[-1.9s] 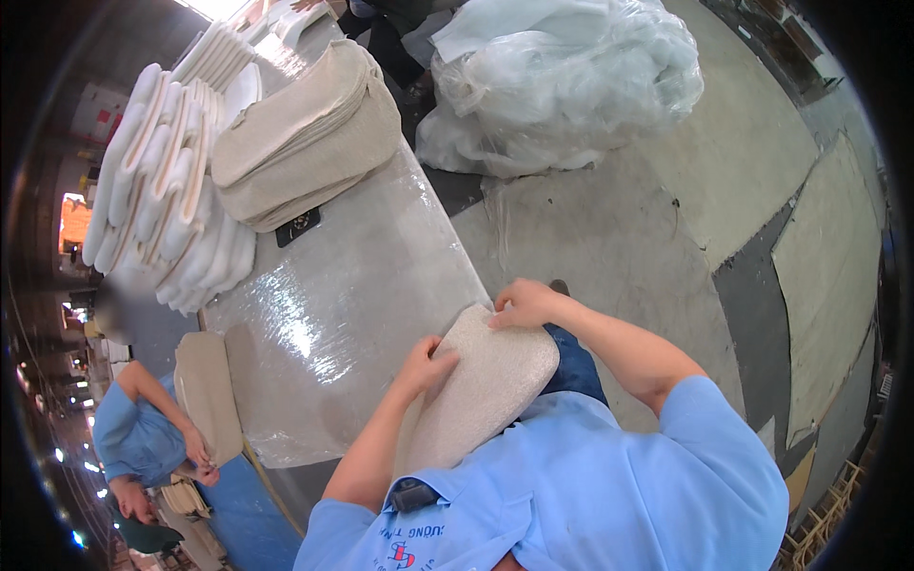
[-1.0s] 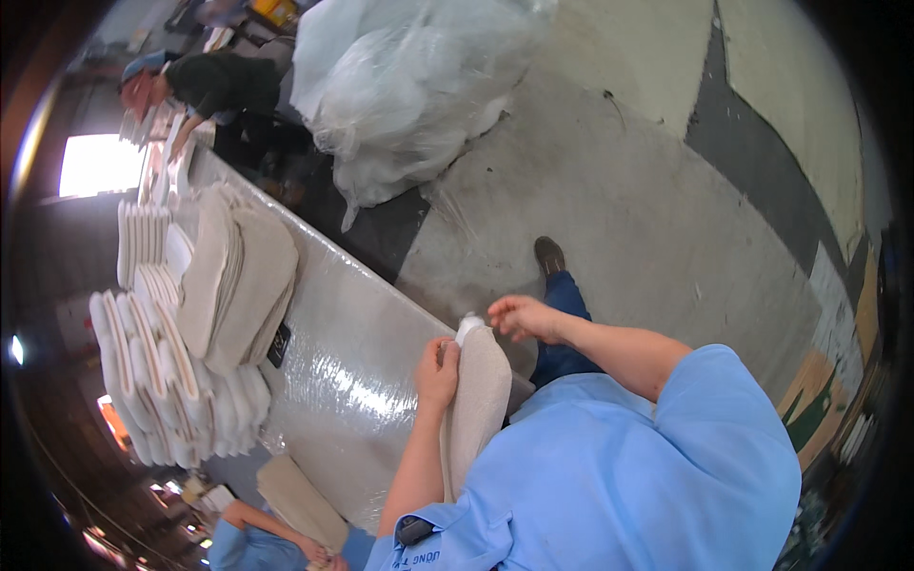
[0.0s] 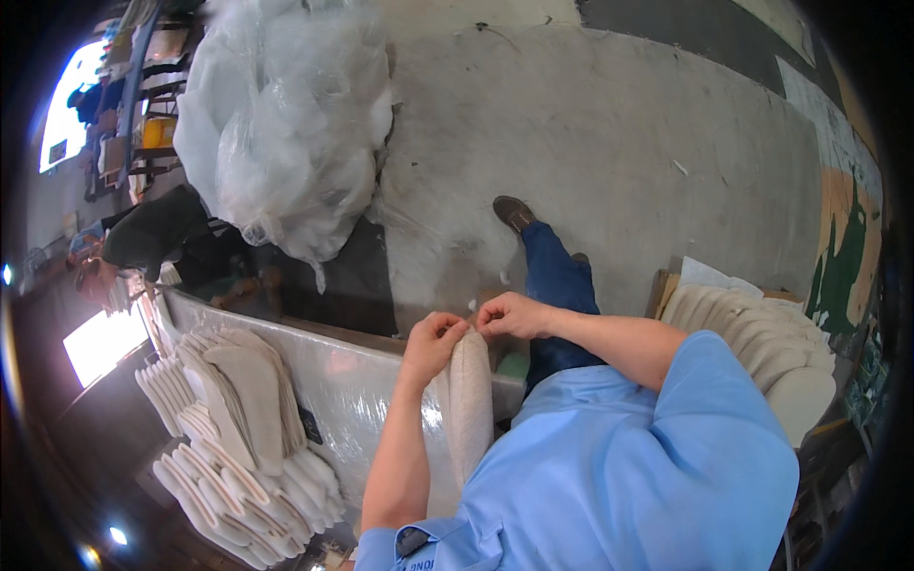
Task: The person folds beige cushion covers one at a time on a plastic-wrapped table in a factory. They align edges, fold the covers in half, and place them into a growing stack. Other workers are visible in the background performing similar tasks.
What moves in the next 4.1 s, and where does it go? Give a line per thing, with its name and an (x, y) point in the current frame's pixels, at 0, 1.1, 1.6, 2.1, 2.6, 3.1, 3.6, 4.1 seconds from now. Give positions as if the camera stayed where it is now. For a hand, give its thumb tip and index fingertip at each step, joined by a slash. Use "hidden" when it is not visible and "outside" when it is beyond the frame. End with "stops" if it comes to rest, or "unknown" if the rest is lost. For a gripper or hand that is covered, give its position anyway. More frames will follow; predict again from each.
beige cushion cover with white padded insert: (470, 403) (466, 406) (458, 408) (459, 407) (495, 372) (516, 357) (525, 357) (485, 381)
left hand: (462, 323)/(463, 324) (466, 300)/(463, 308) (470, 328)/(451, 330) (465, 315)/(453, 330) (474, 277)/(474, 292) (452, 289)/(461, 302) (454, 301)/(462, 315) (453, 299)/(454, 317)
right hand: (479, 334)/(479, 333) (463, 332)/(455, 336) (441, 330)/(435, 334) (457, 300)/(438, 321) (469, 268)/(465, 291) (471, 280)/(480, 289) (477, 293)/(484, 297) (465, 273)/(467, 298)

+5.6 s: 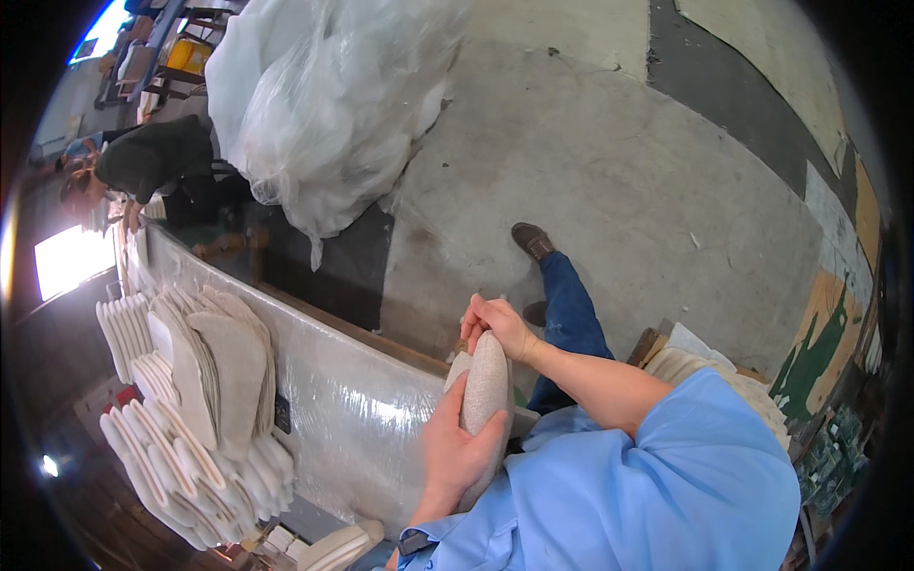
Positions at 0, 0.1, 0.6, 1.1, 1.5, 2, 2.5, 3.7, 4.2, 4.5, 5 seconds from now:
beige cushion cover with white padded insert: (486, 400) (488, 398) (426, 440) (434, 423) (405, 450) (401, 442) (411, 447) (378, 456) (373, 469) (385, 457) (361, 482)
left hand: (500, 415)/(467, 376) (507, 413)/(474, 373) (379, 417)/(358, 403) (405, 452)/(384, 444) (412, 469)/(428, 457) (465, 455)/(486, 427) (339, 462)/(326, 460) (306, 451)/(300, 447) (329, 464)/(328, 440) (320, 416)/(325, 399) (284, 453)/(276, 423)
right hand: (472, 293)/(465, 335) (473, 292)/(466, 336) (456, 340)/(437, 361) (461, 370)/(438, 354) (375, 449)/(367, 417) (296, 446)/(300, 419) (328, 453)/(312, 431) (304, 432)/(303, 435) (307, 451)/(308, 454) (319, 465)/(322, 468) (326, 456)/(325, 463)

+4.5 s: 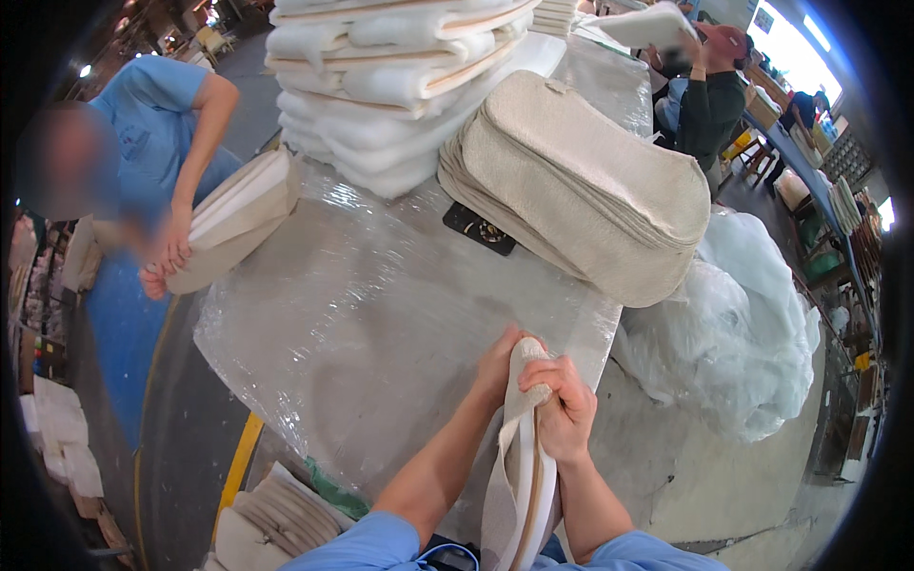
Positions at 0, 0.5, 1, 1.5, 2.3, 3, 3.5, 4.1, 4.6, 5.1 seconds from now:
beige cushion cover with white padded insert: (521, 460) (515, 451) (523, 446) (537, 431) (562, 431) (561, 418) (568, 413) (576, 407) (562, 406) (592, 406)
left hand: (509, 322)/(539, 345) (505, 281)/(552, 289) (497, 284)/(520, 269) (532, 281)/(532, 268) (552, 380)/(539, 323) (542, 341)/(546, 324) (552, 362)/(554, 347) (502, 312)/(528, 312) (558, 306)/(576, 335) (599, 289)/(601, 333)
right hand: (532, 384)/(526, 386) (532, 387)/(523, 383) (574, 241)/(528, 237) (575, 305)/(550, 253) (562, 346)/(560, 297) (552, 334)/(554, 328) (560, 343)/(559, 331) (570, 350)/(571, 343) (587, 370)/(584, 368) (596, 370)/(589, 368)

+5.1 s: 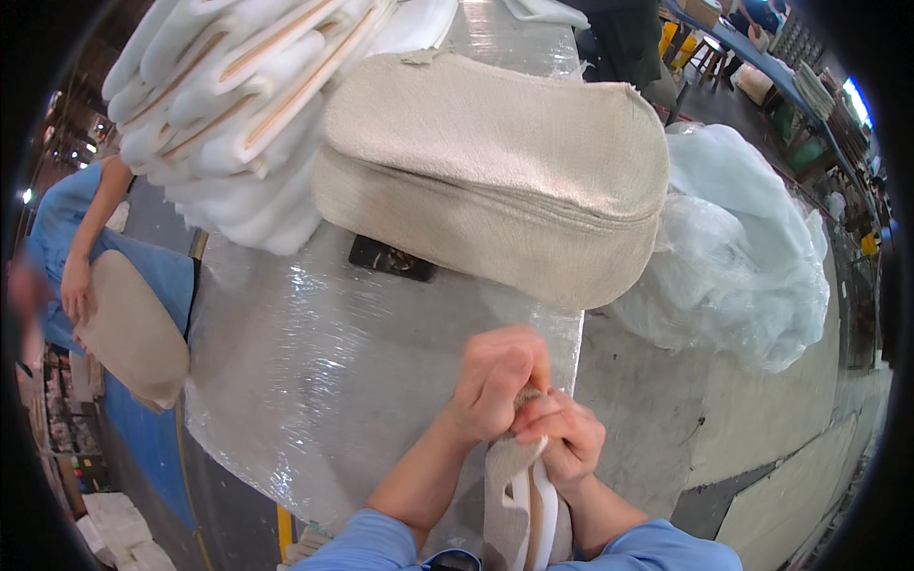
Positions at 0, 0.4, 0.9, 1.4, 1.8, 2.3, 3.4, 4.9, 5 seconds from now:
beige cushion cover with white padded insert: (523, 488) (512, 462) (521, 465) (522, 479) (534, 478) (541, 479) (527, 470) outside outside
left hand: (505, 343)/(534, 379) (465, 304)/(510, 297) (479, 266)/(506, 261) (493, 281)/(497, 267) (485, 366)/(493, 325) (510, 367)/(504, 331) (498, 291)/(523, 297) outside outside
right hand: (527, 438)/(519, 434) (565, 360)/(512, 348) (545, 248)/(475, 228) (510, 333)/(499, 252) (520, 328)/(506, 275) (519, 350)/(514, 335) (549, 372)/(547, 339) outside (530, 559)/(537, 550)

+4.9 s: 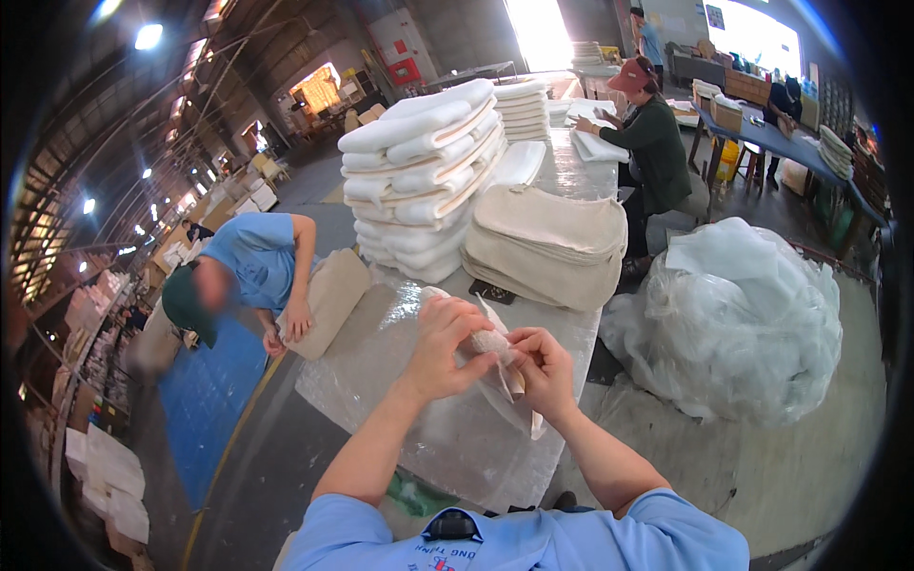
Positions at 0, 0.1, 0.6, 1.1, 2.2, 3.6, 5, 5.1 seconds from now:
beige cushion cover with white padded insert: (496, 364) (500, 363) (453, 365) (426, 371) (447, 385) (476, 350) (471, 378) (443, 388)
left hand: (493, 357)/(489, 328) (485, 357)/(479, 329) (432, 332)/(414, 316) (416, 333)/(416, 325) (433, 396)/(427, 370) (462, 315)/(455, 284) (452, 403)/(426, 358) (396, 428)/(385, 384)
right hand: (511, 354)/(518, 346) (535, 345)/(539, 345) (527, 395)/(519, 393) (432, 507)/(420, 499) (468, 439)/(476, 417) (474, 291)/(458, 270) (432, 355)/(426, 315) (472, 323)/(452, 294)

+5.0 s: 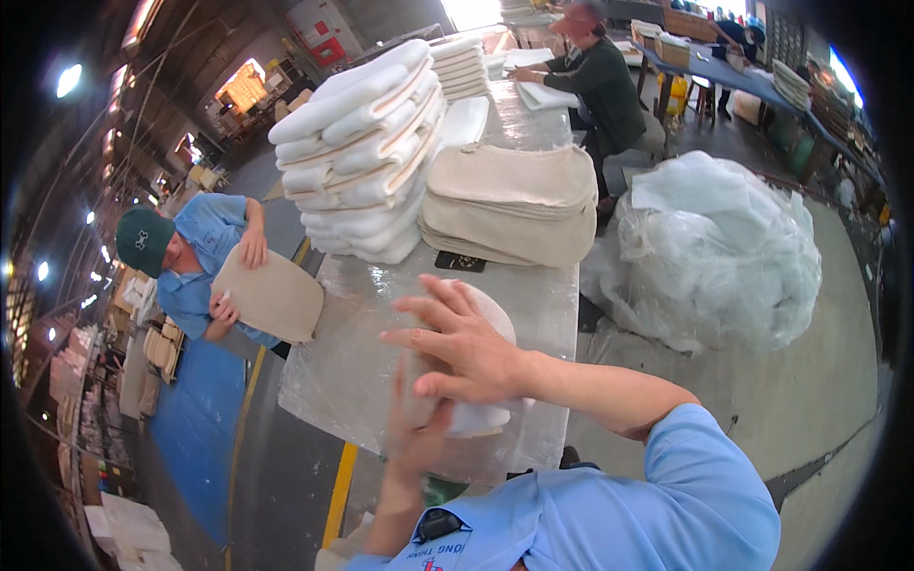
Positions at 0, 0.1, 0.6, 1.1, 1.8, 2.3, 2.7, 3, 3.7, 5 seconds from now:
beige cushion cover with white padded insert: (468, 374) (437, 386) (425, 444) (481, 433) (465, 427) (444, 447) (453, 437) (486, 415) (523, 405) (523, 403)
left hand: (451, 402)/(411, 358) (398, 442)/(372, 395) (324, 502)/(339, 482) (399, 484)/(407, 475) (404, 456)/(414, 452) (346, 450)/(364, 424) (355, 486)/(371, 461) (415, 490)/(430, 475) (501, 351)/(500, 330) (538, 309)/(539, 303)
right hand: (423, 363)/(405, 316) (462, 317)/(430, 285) (492, 339)/(478, 356) (544, 340)/(530, 352) (519, 384)/(487, 366) (514, 482)/(482, 417) (534, 381)/(527, 349) (546, 326)/(535, 312) (547, 326)/(548, 314) (536, 321)/(541, 325)

